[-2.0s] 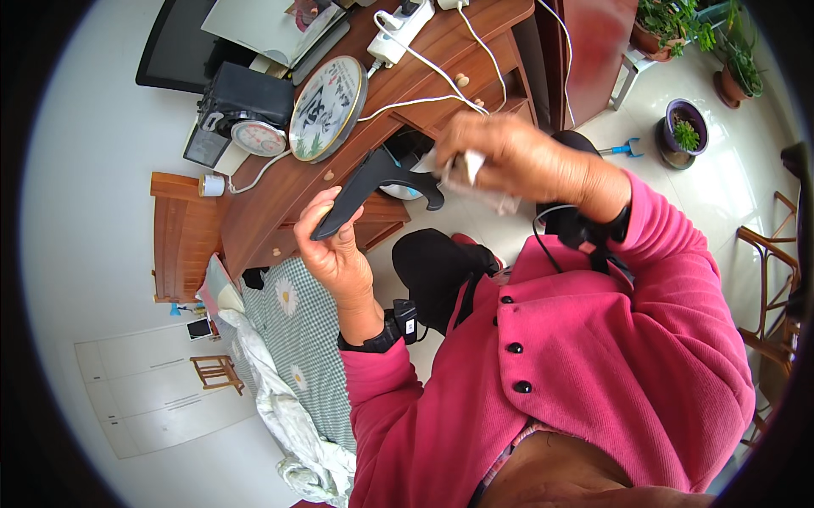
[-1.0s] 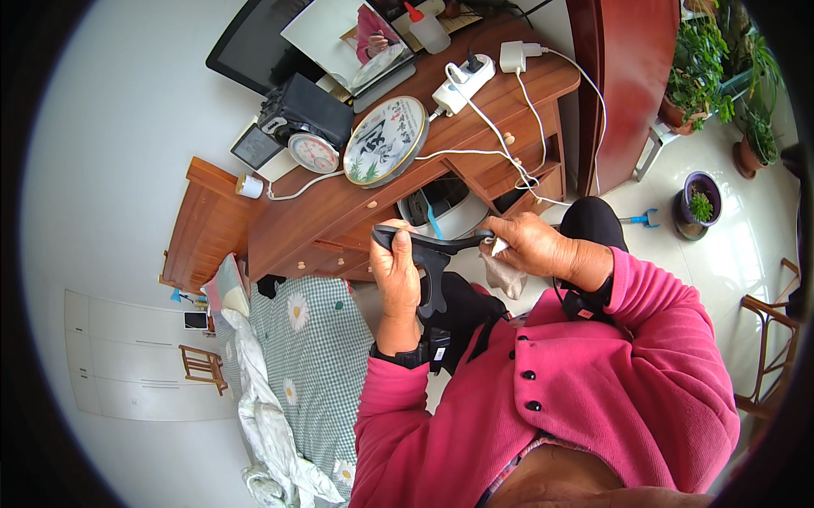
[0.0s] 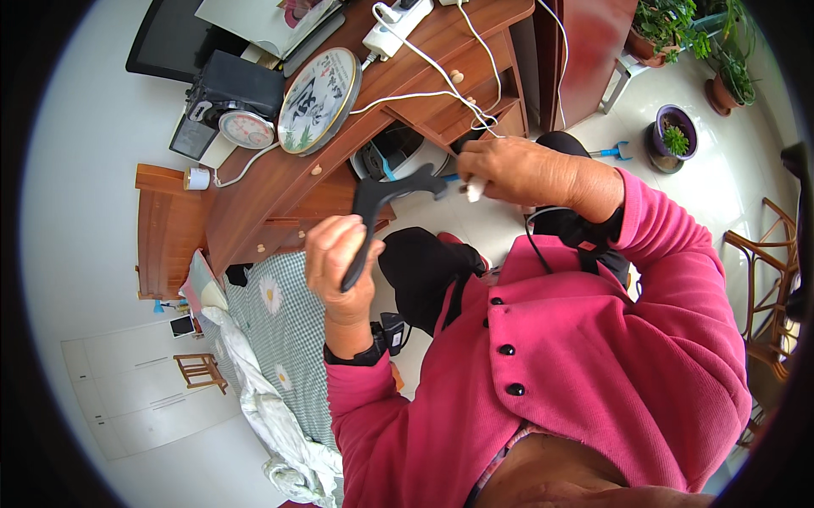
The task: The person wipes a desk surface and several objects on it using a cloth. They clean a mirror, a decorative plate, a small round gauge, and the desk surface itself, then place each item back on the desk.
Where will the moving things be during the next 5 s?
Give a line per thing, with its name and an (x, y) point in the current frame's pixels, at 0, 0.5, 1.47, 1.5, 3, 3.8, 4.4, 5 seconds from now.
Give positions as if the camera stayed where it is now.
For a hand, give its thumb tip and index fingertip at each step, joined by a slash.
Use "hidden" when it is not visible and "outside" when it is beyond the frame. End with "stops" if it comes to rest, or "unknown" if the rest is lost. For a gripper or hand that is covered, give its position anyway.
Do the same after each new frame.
black plastic display stand: (371, 203) (366, 213) (355, 211) (353, 212) (332, 187) (400, 232) (417, 210) (419, 210)
beige cleaning cloth: (476, 188) (451, 151) (391, 202) (384, 200) (432, 180) (353, 18) (307, 38) (304, 60)
left hand: (394, 238)/(368, 227) (314, 204)/(317, 212) (372, 188)/(367, 195) (369, 189)/(365, 196) (281, 194)/(290, 188) (365, 216)/(380, 216) (386, 201)/(397, 199) (390, 201)/(401, 201)
right hand: (480, 185)/(468, 174) (472, 141)/(456, 125) (379, 191)/(373, 166) (379, 193)/(371, 169) (428, 176)/(413, 166) outside (284, 36)/(274, 32) (318, 55)/(302, 59)

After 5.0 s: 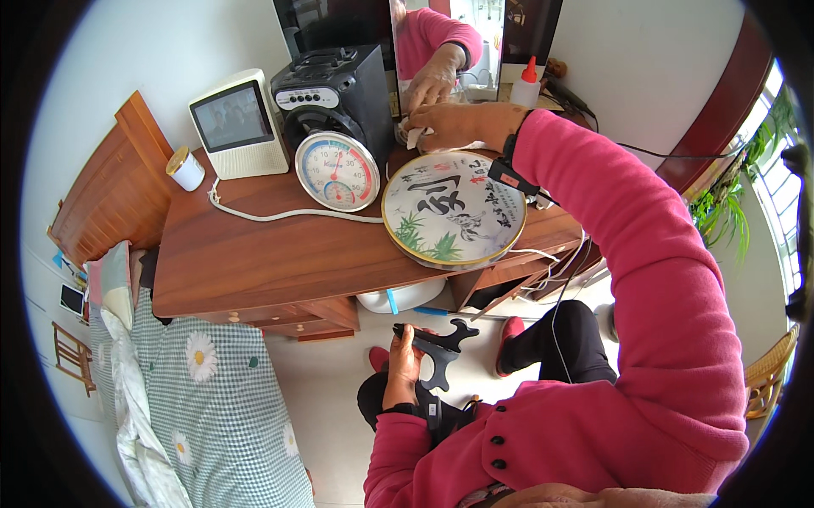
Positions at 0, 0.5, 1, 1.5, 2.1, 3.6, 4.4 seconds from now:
black plastic display stand: (435, 345) (432, 346) (434, 343) (435, 345) (433, 345) (297, 362) (337, 344)
beige cleaning cloth: (411, 133) (512, 143) (471, 128) (542, 134) (530, 144) (483, 129) (586, 176)
left hand: (407, 326)/(415, 329) (405, 325)/(411, 327) (408, 324)/(414, 326) (409, 323)/(415, 326) (408, 322)/(414, 325) (265, 335)/(262, 336) (259, 313)/(289, 294)
right hand: (432, 140)/(406, 130) (504, 131)/(482, 130) (453, 114)/(427, 112) (537, 121)/(520, 126) (530, 138)/(506, 142) (469, 80)/(451, 52) (586, 127)/(548, 91)

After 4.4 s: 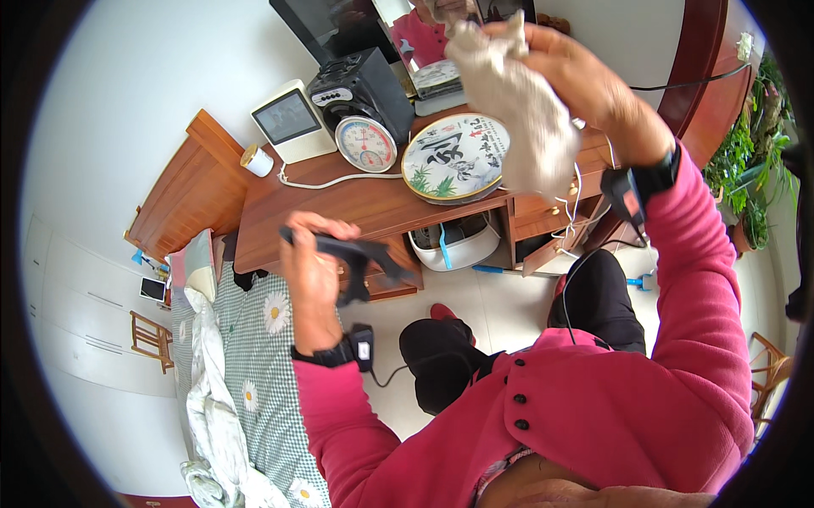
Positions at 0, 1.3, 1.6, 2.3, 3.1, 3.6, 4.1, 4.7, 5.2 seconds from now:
black plastic display stand: (354, 254) (456, 228) (463, 227) (452, 234) (480, 281) (446, 238) (428, 205) (414, 209) (419, 210)
beige cleaning cloth: (524, 112) (543, 280) (528, 263) (539, 280) (464, 217) (523, 192) (494, 207) (511, 269) (476, 268)
left hand: (300, 229)/(324, 222) (452, 177)/(449, 190) (461, 188)/(457, 189) (447, 215)/(445, 214) (485, 247)/(488, 221) (435, 222)/(437, 219) (391, 191)/(395, 189) (375, 197)/(383, 200) (382, 200)/(386, 194)
right hand: (506, 73)/(476, 54) (508, 264)/(500, 230) (522, 234)/(521, 219) (526, 240)/(521, 217) (486, 255)/(462, 240) (529, 183)/(520, 167) (497, 230)/(493, 205) (511, 243)/(501, 224) (480, 301)/(463, 290)

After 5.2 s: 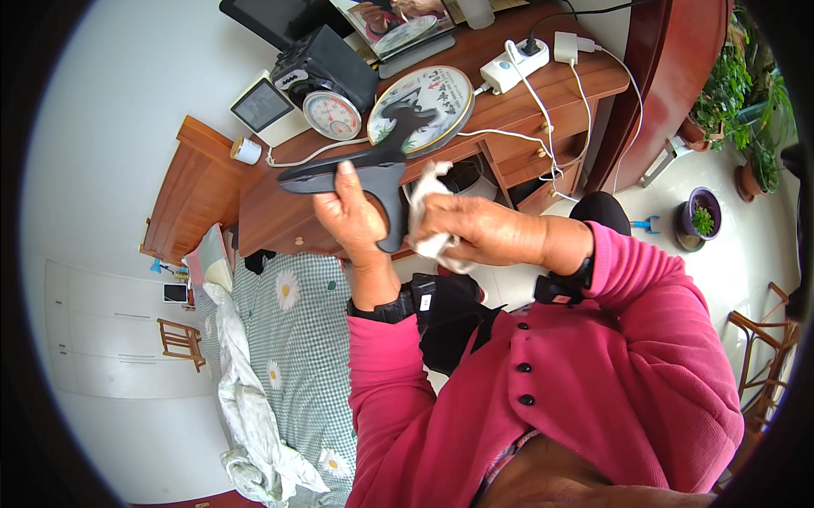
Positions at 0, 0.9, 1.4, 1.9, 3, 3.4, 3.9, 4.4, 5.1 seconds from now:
black plastic display stand: (375, 168) (360, 159) (357, 169) (393, 165) (401, 169) (389, 173) (399, 164) (382, 152) (378, 145)
beige cleaning cloth: (435, 216) (402, 202) (487, 216) (454, 198) (485, 140) (420, 147) (468, 159) (480, 147) (458, 195)
left hand: (336, 164)/(343, 159) (349, 182)/(399, 144) (327, 163)/(323, 156) (373, 147)/(360, 136) (383, 160)/(383, 141) (363, 171)/(370, 148) (366, 160)/(376, 156) (334, 157)/(351, 160) (323, 163)/(341, 159)
right hand: (446, 249)/(423, 240) (399, 226)/(381, 208) (464, 201)/(450, 178) (449, 206)/(430, 172) (478, 116)/(470, 94) (439, 169)/(424, 151) (469, 154)/(459, 133) (467, 189)/(458, 171) (465, 212)/(453, 196)

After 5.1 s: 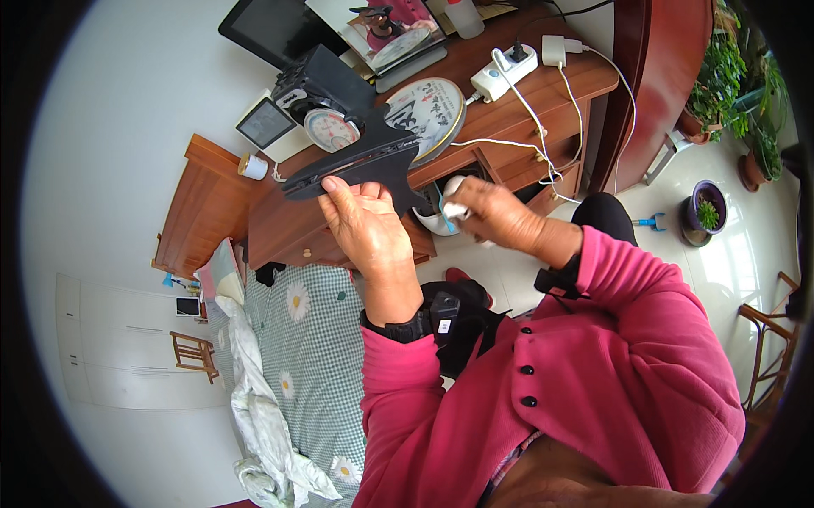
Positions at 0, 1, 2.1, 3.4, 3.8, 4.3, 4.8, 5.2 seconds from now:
black plastic display stand: (373, 159) (379, 189) (397, 177) (334, 222) (402, 215) (407, 190) (394, 198) (389, 232)
beige cleaning cloth: (454, 203) (467, 186) (521, 193) (518, 182) (499, 108) (500, 108) (502, 116) (527, 163)
round decorative calligraphy plate: (422, 119) (422, 119) (422, 119) (422, 119) (422, 119) (420, 123) (397, 115) (427, 135)
left hand: (322, 179)/(339, 173) (327, 206)/(347, 201) (373, 172)/(375, 165) (311, 215)/(313, 212) (377, 204)/(387, 184) (380, 182)/(388, 161) (364, 190)/(371, 172) (354, 219)/(366, 196)
right hand: (462, 219)/(449, 204) (460, 200)/(452, 185) (455, 227)/(428, 201) (477, 116)/(483, 122) (431, 69)/(455, 62) (433, 90)/(456, 79) (423, 69)/(428, 67) (477, 92)/(479, 96)

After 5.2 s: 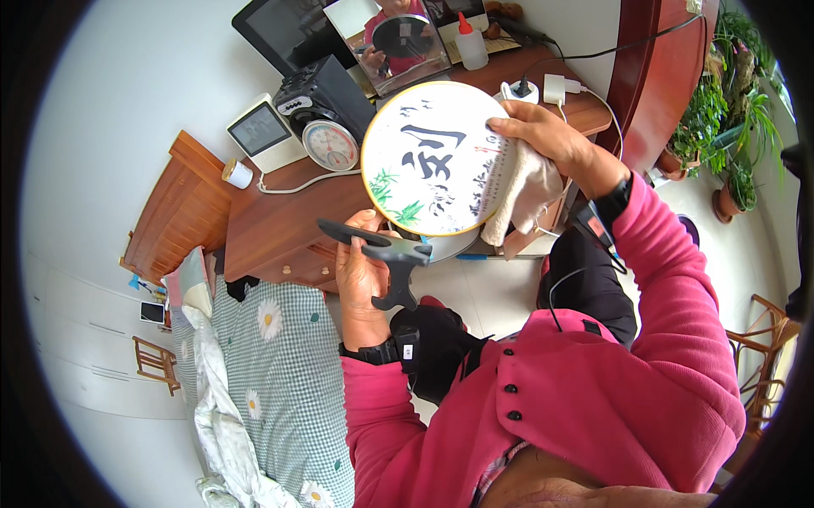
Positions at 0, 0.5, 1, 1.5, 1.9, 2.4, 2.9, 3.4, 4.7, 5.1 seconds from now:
black plastic display stand: (392, 251) (377, 220) (384, 98) (400, 100) (405, 93) (425, 94) stops
beige cleaning cloth: (528, 193) (581, 224) (606, 233) (608, 227) (605, 228) (577, 242) (551, 258) (572, 164) (550, 188) (526, 179)
round decorative calligraphy plate: (439, 157) (546, 142) (583, 157) (580, 162) (576, 166) (515, 193) (483, 211) (474, 219) (463, 212) (467, 214)
left hand: (355, 236)/(367, 214) (347, 205)/(350, 197) (380, 83)/(370, 88) (399, 88)/(394, 89) (402, 92)/(391, 80) (469, 234)/(462, 193) (463, 252)/(458, 221) (461, 260)/(452, 231) (445, 251)/(438, 221) (449, 250)/(444, 222)
right hand: (489, 122)/(486, 126) (600, 149)/(589, 145) (633, 170)/(624, 165) (628, 171)/(620, 169) (624, 172)/(617, 171) (570, 183)/(562, 182) (545, 191)/(533, 190) (595, 129)/(584, 124) (561, 165)/(558, 156) (504, 232)/(505, 183)

